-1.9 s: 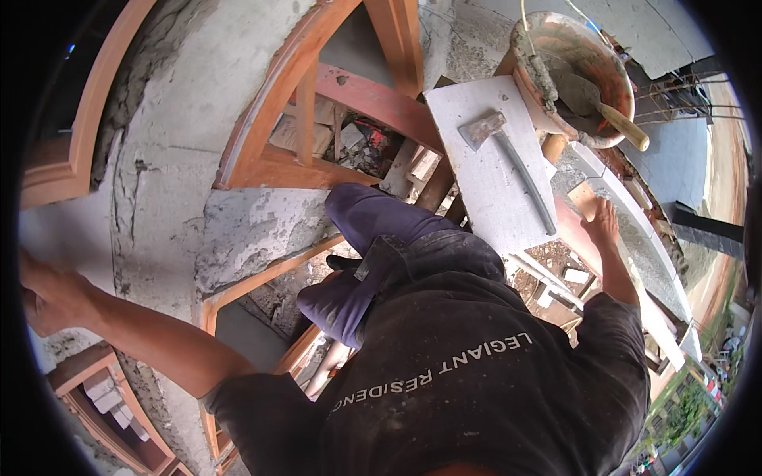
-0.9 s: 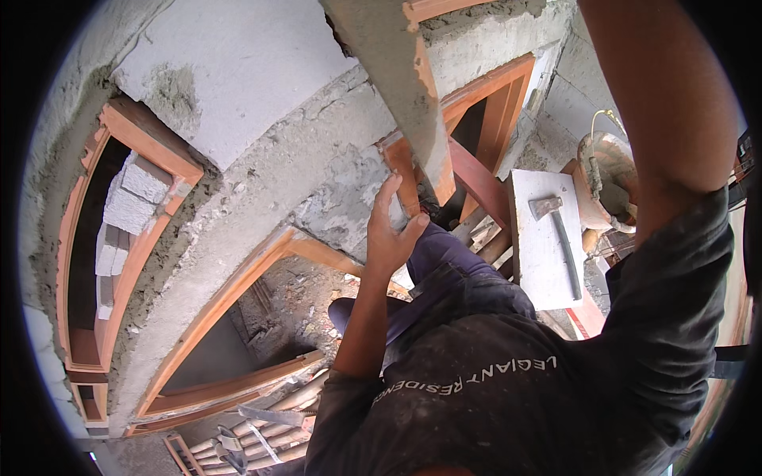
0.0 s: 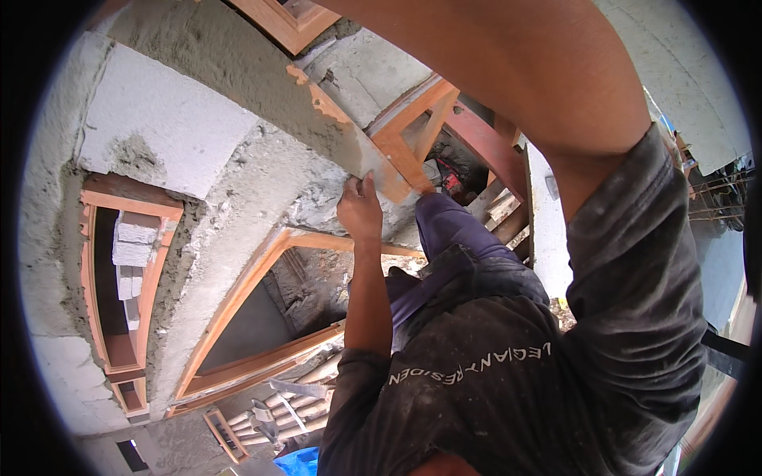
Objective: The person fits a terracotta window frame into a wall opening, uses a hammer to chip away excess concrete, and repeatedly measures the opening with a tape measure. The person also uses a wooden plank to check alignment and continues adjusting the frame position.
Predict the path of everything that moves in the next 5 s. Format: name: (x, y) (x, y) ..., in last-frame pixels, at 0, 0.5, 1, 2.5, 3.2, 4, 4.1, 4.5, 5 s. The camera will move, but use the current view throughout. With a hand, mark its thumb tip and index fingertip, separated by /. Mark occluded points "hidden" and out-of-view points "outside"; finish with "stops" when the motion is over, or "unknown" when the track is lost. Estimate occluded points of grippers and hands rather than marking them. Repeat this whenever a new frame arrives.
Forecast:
mortar-stained wooden plank: (244, 74) (214, 84) (209, 95) (224, 91) (229, 88) (208, 88) (203, 87) (212, 79) (183, 337)
left hand: (371, 174)/(363, 186) (368, 179)/(362, 194) (368, 180)/(362, 195) (364, 178)/(360, 192) (359, 177)/(356, 188) (351, 175)/(348, 181) (350, 174)/(346, 181) (356, 170)/(352, 181) (335, 276)/(337, 275)
right hand: (222, 25)/outside (417, 68)/(420, 50) (437, 51)/(422, 51) (427, 163)/(424, 160) (425, 208)/(429, 194) (392, 200)/(407, 176) (392, 199)/(406, 175) (396, 195)/(409, 175) (388, 252)/(372, 218)

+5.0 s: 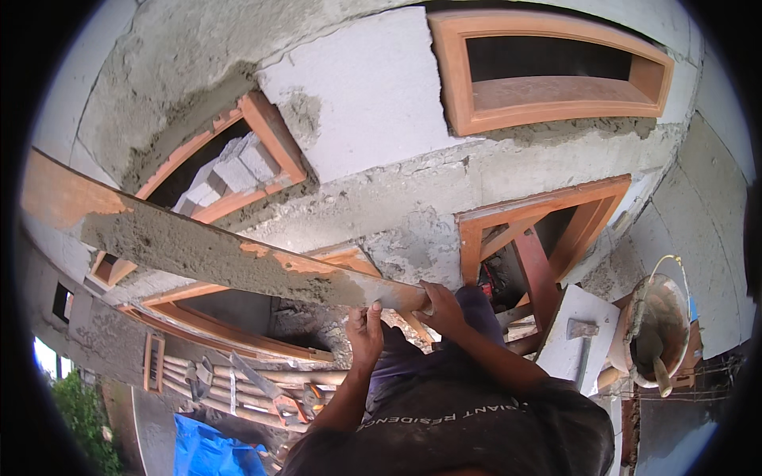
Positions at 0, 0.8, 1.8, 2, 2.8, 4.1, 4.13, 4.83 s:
mortar-stained wooden plank: (220, 258) (270, 398) (278, 389) (274, 390) (282, 367) stops
terracotta-colored rectangular window frame: (554, 69) (554, 69) (554, 69) (554, 69) (554, 69) (592, 122) (596, 130) (547, 280)
left hand: (376, 304)/(376, 304) (280, 385)/(285, 383) (278, 387)/(285, 386) (278, 383)/(287, 384) (376, 215)/(366, 201) (525, 214)/(483, 165) (529, 238)/(488, 184) (414, 264)/(418, 256)
right hand: (420, 313)/(426, 280) (413, 345)/(412, 319) (435, 351)/(439, 334) (435, 350)/(438, 333) (665, 141)/(652, 130) (725, 118)/(703, 93) unknown

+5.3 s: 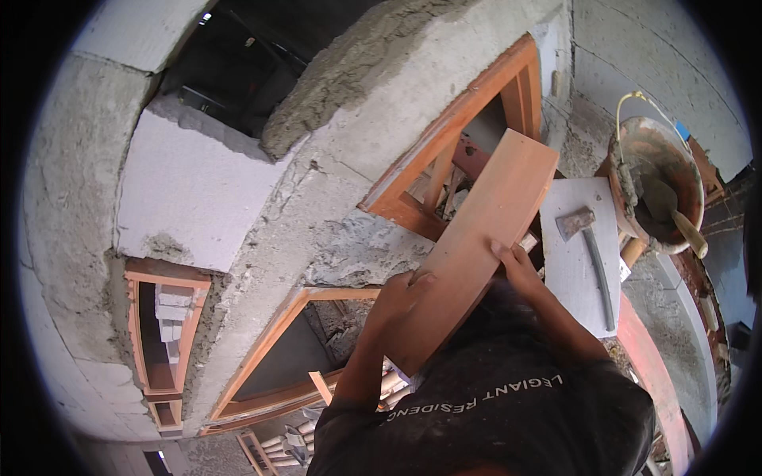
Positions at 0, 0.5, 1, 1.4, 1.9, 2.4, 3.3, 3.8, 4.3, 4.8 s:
terracotta-colored rectangular window frame: (474, 248) (475, 250) (466, 258) (466, 261) stops
metal hatchet hammer: (592, 252) (590, 240) (505, 119) (267, 71) (231, 105) (265, 73) (270, 63) (228, 109) (245, 73) (236, 105)
right hand: (495, 243)/(484, 243) (599, 267)/(608, 258) (499, 179)/(497, 134) (282, 131)/(274, 80) (266, 125)/(262, 85) (289, 116)/(288, 66) (290, 131)/(285, 69) (264, 147)/(259, 104) (257, 140)/(255, 73) (265, 141)/(264, 93)

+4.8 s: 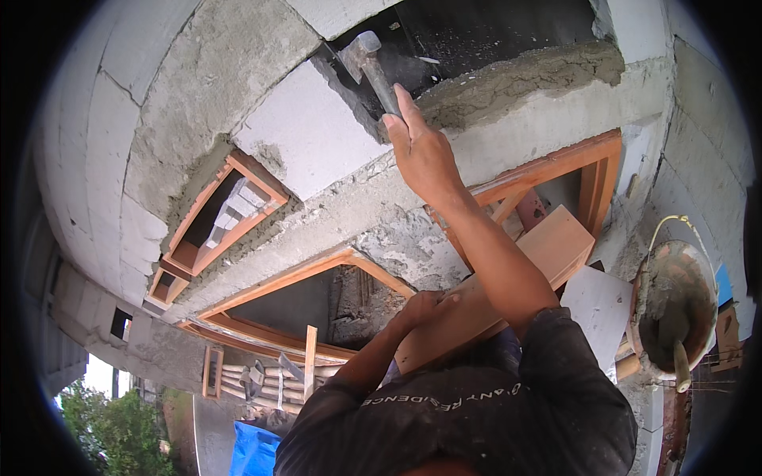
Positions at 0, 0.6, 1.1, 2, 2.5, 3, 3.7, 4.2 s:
metal hatchet hammer: (381, 86) (385, 86) (383, 104) (399, 80) (367, 77) (373, 83) (362, 98) (377, 87)
right hand: (388, 119)/(401, 87) (389, 118)/(402, 92) (394, 128)/(406, 104) (405, 109)/(413, 84) (386, 108)/(396, 85) (379, 112)/(393, 91) (373, 130)/(387, 117) (377, 112)/(388, 106)

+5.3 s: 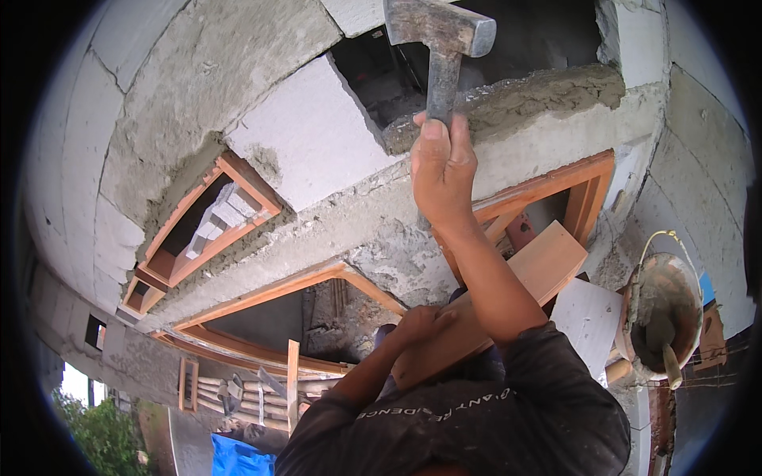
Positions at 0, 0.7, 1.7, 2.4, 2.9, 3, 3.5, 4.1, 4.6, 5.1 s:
metal hatchet hammer: (441, 95) (401, 97) (399, 121) (406, 114) (387, 86) (413, 84) (393, 79) (385, 94) (582, 294) (583, 351)
left hand: (455, 315)/(441, 316) (458, 312)/(444, 315) (455, 317)/(440, 317) (454, 319)/(440, 317) (453, 316)/(444, 312) (451, 318)/(440, 316) (455, 312)/(442, 315) (452, 317)/(441, 317) (441, 308)/(434, 317) (434, 310)/(429, 319)
right hand: (435, 121)/(416, 122) (398, 117)/(408, 125) (393, 126)/(403, 155) (404, 132)/(406, 152) (399, 108)/(410, 128) (423, 113)/(421, 134) (407, 98)/(414, 129) (395, 113)/(412, 136) (577, 312)/(587, 316) (581, 371)/(593, 369)

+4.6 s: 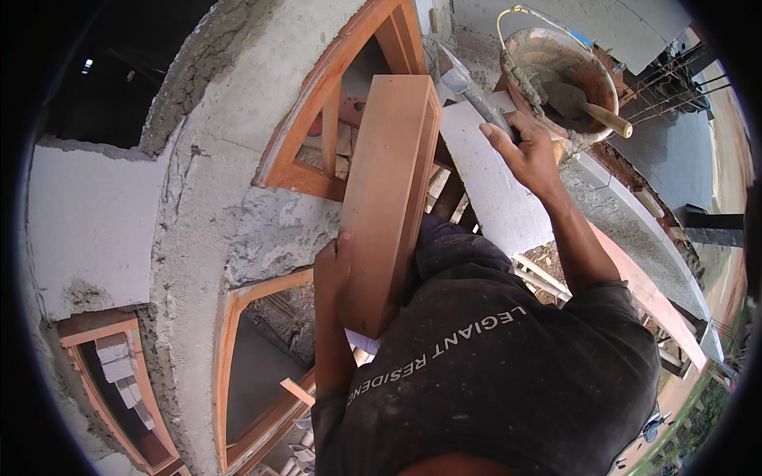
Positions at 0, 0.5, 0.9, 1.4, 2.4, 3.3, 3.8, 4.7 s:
terracotta-colored rectangular window frame: (388, 196) (388, 203) (397, 195) (360, 78) outside outside outside outside
metal hatchet hammer: (482, 105) (516, 165) (518, 157) stops
left hand: (349, 235)/(352, 248) (345, 243)/(350, 253) (348, 249)/(353, 263) (220, 143)/(244, 171) (133, 119)/(97, 149) (134, 103)/(83, 135) unknown
right hand: (485, 132)/(497, 129) (524, 182)/(534, 172) (423, 238)/(413, 202) (319, 196)/(309, 122) unknown

